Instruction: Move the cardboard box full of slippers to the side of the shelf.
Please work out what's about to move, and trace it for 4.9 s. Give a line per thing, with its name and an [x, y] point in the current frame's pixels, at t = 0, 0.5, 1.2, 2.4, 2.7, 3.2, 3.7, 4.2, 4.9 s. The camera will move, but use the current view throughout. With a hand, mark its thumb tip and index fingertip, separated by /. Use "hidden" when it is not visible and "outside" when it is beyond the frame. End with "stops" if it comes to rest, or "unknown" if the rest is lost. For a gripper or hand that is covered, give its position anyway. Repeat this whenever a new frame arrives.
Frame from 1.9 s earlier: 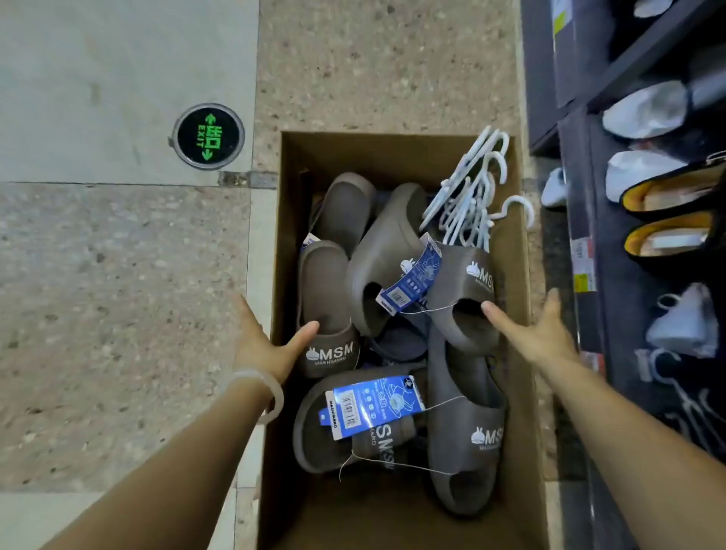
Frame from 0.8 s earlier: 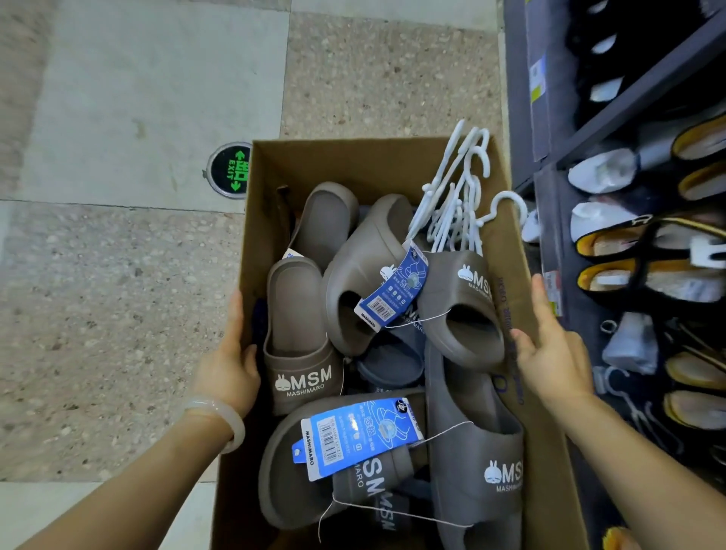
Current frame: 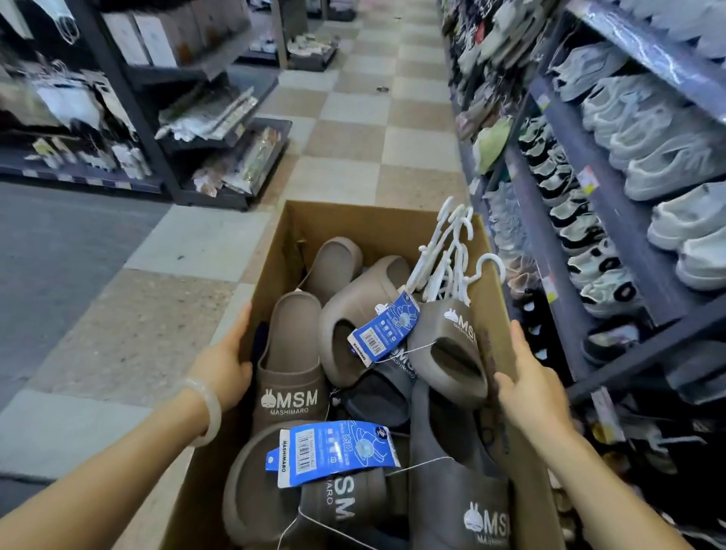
cardboard box: [378, 386] [388, 208] [396, 62] outside outside outside outside [414, 6] [412, 55]
left hand: [247, 360]/[246, 297] [293, 227]/[290, 181] [341, 81]/[342, 53] [370, 7]/outside outside outside [392, 1]/outside [393, 30]/[394, 24] [393, 76]/[394, 69]
right hand: [495, 369]/[516, 313] [468, 223]/[482, 186] [454, 88]/[463, 64] [435, 13]/outside [434, 9]/outside [438, 4]/outside [437, 7]/outside [433, 35]/[439, 30] [430, 78]/[434, 73]

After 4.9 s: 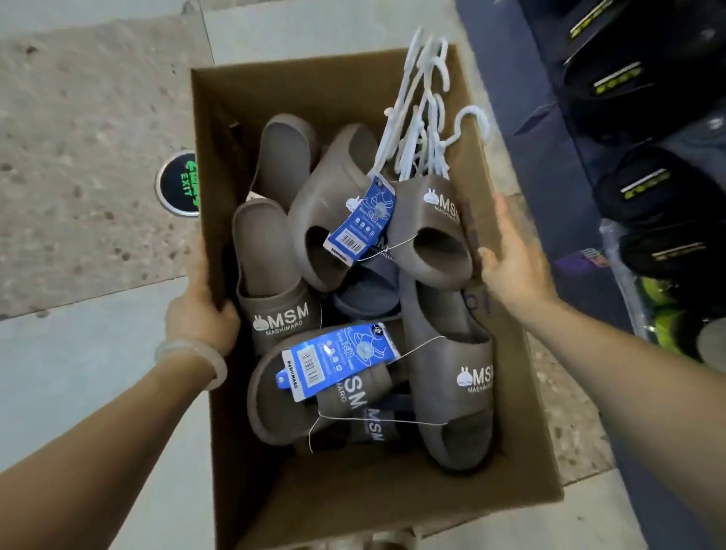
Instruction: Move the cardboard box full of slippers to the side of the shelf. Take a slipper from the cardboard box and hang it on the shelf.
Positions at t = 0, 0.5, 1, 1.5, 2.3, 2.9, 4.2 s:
cardboard box: [357, 301] [365, 285] [362, 251] stops
pair of gray-brown MSM slippers: [380, 215] [380, 215] [380, 215] [380, 215] [380, 215] [380, 215] [376, 196]
left hand: [221, 302]/[197, 230] [268, 289]/[216, 234] [329, 12]/outside unknown
right hand: [485, 246]/[503, 187] [463, 254]/[495, 192] [674, 45]/outside unknown

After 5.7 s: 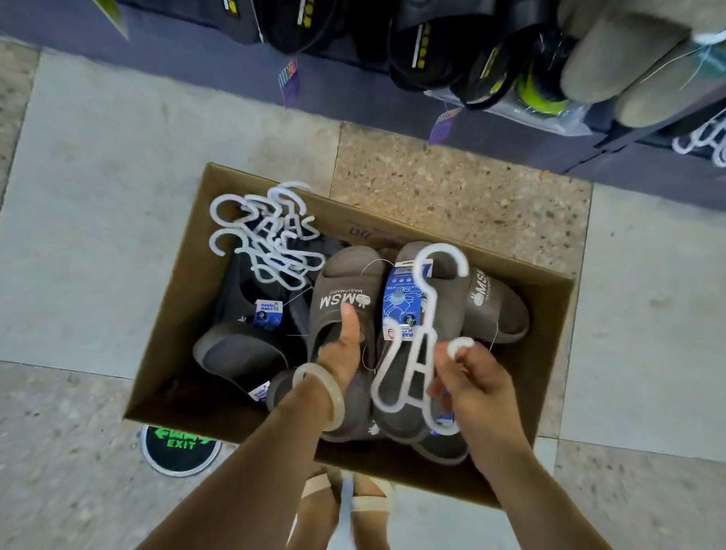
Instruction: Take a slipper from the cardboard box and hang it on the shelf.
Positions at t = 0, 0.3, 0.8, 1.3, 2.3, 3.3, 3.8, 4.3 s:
white plastic slipper hanger: [422, 340] [382, 344] [374, 336] [366, 319] [371, 302] [362, 317] [375, 306] [381, 300]
left hand: [349, 288]/[371, 331] [361, 325]/[363, 329] [351, 345]/[361, 342] [341, 329]/[341, 320] [344, 309]/[347, 305] [325, 298]/[349, 253] [322, 311]/[337, 263] [343, 301]/[329, 269]
right hand: [436, 349]/[428, 355] [393, 347]/[395, 342] [410, 316]/[443, 301] [410, 348]/[395, 259] [385, 312]/[400, 282] [372, 238]/[379, 246] [390, 227]/[399, 238] [402, 219]/[401, 231]

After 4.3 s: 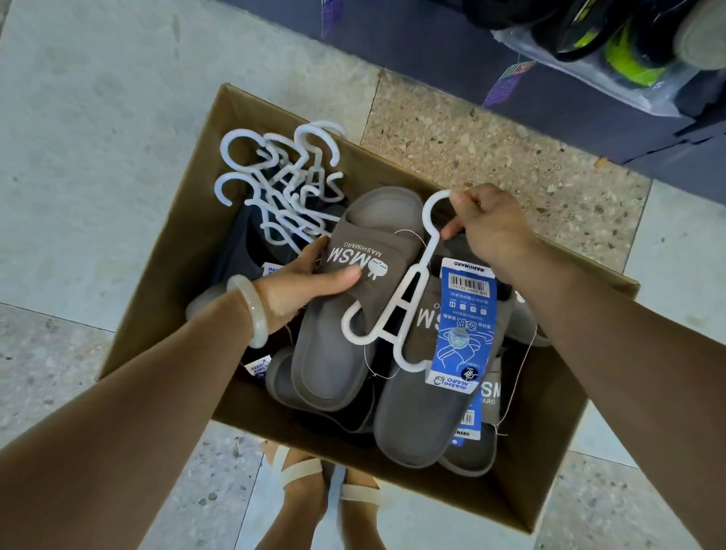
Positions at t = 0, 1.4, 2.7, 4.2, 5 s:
pair of gray-brown MSM slippers: [391, 323] [405, 342] hidden hidden hidden
white plastic slipper hanger: [413, 281] [416, 297] hidden hidden hidden
left hand: [376, 276]/[357, 237] [442, 231]/[432, 235] unknown

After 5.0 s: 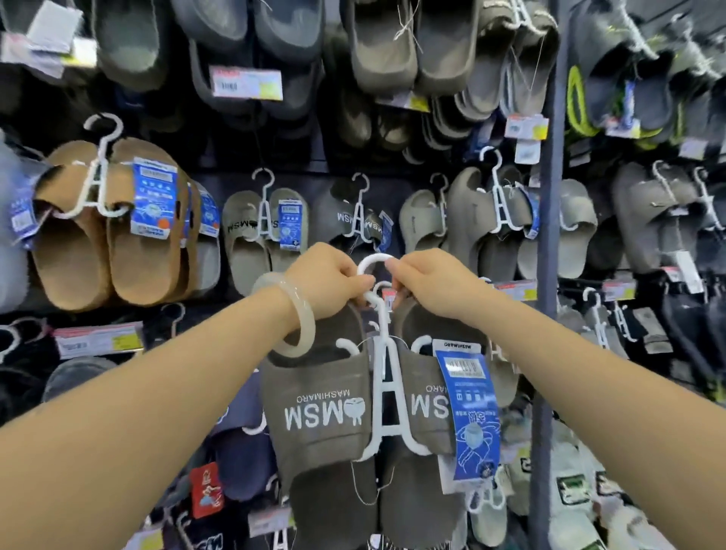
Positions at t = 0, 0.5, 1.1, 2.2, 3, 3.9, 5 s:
pair of gray-brown MSM slippers: [380, 425] [401, 299] [408, 237] [393, 225] [374, 231] [377, 241] hidden
white plastic slipper hanger: [383, 354] [404, 237] [406, 170] [388, 175] [369, 200] [373, 209] hidden
left hand: [373, 274]/[361, 300] [396, 165]/[385, 182] [393, 113]/[381, 115] [395, 215]/[382, 155] [368, 240]/[367, 198] [404, 271]/[395, 222] outside
right hand: [385, 254]/[393, 289] [412, 176]/[420, 195] [411, 118]/[424, 121] [413, 226]/[403, 161] [405, 224]/[382, 198] [423, 284]/[419, 220] outside

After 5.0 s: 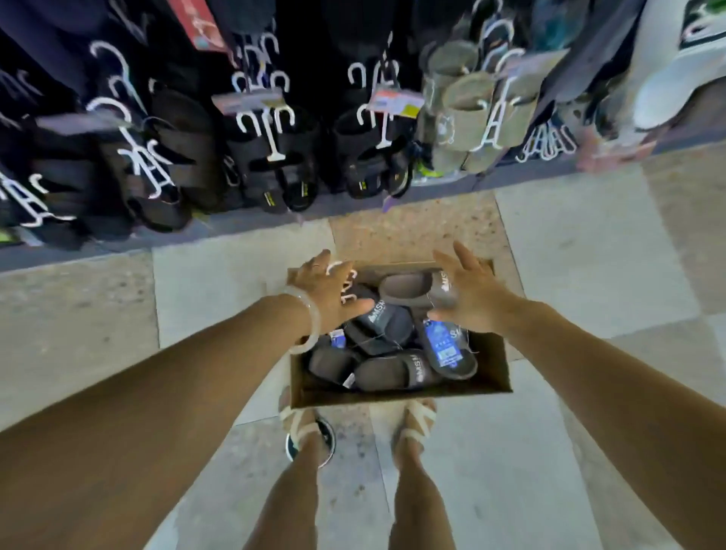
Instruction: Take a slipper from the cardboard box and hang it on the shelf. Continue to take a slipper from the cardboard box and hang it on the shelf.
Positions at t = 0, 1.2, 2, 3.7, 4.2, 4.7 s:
pair of gray-brown MSM slippers: [433, 318] [433, 318] [438, 314] [395, 326] stops
white plastic slipper hanger: hidden [321, 300] [430, 347] [470, 337] [424, 331] [414, 326]
left hand: [369, 300]/[351, 255] [325, 344]/[319, 330] [414, 303]/[411, 297] [386, 313]/[390, 321] [392, 304]/[387, 323] [373, 301]/[369, 304]
right hand: [428, 312]/[433, 248] [321, 297]/[325, 299] [457, 327]/[455, 335] [421, 303]/[431, 308] [412, 309]/[412, 310] [409, 292]/[413, 300]

